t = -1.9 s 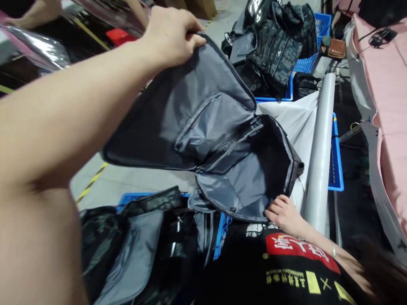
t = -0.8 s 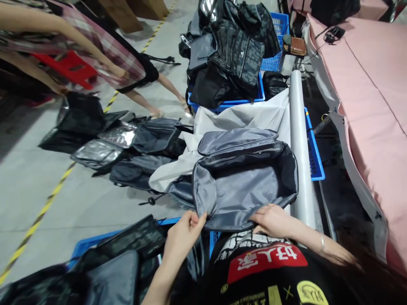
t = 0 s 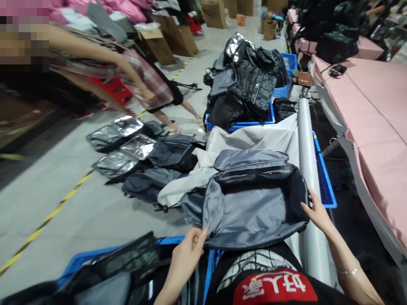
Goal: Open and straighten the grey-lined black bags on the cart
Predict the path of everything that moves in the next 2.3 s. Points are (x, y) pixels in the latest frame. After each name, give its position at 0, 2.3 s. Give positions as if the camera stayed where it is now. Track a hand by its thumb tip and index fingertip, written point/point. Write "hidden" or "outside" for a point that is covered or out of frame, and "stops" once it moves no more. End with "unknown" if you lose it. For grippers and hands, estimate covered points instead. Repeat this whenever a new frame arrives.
black bag with grey lining: (253, 202) (229, 208)
right hand: (302, 202)/(305, 188) (257, 238)/(255, 217)

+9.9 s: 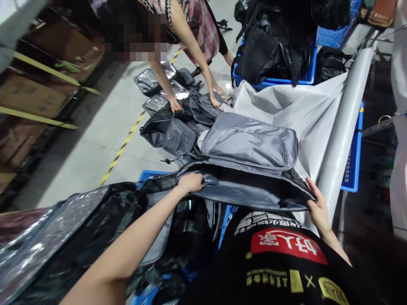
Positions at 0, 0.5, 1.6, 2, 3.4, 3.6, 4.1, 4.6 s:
black bag with grey lining: (249, 174) (248, 174) (245, 167) (242, 165) (245, 165) (246, 166) (243, 173) (235, 176)
left hand: (202, 185)/(201, 185) (198, 183)/(197, 185) (273, 219)/(278, 211) (277, 217)/(287, 208) (270, 136)/(270, 135) (269, 133)/(271, 133) unknown

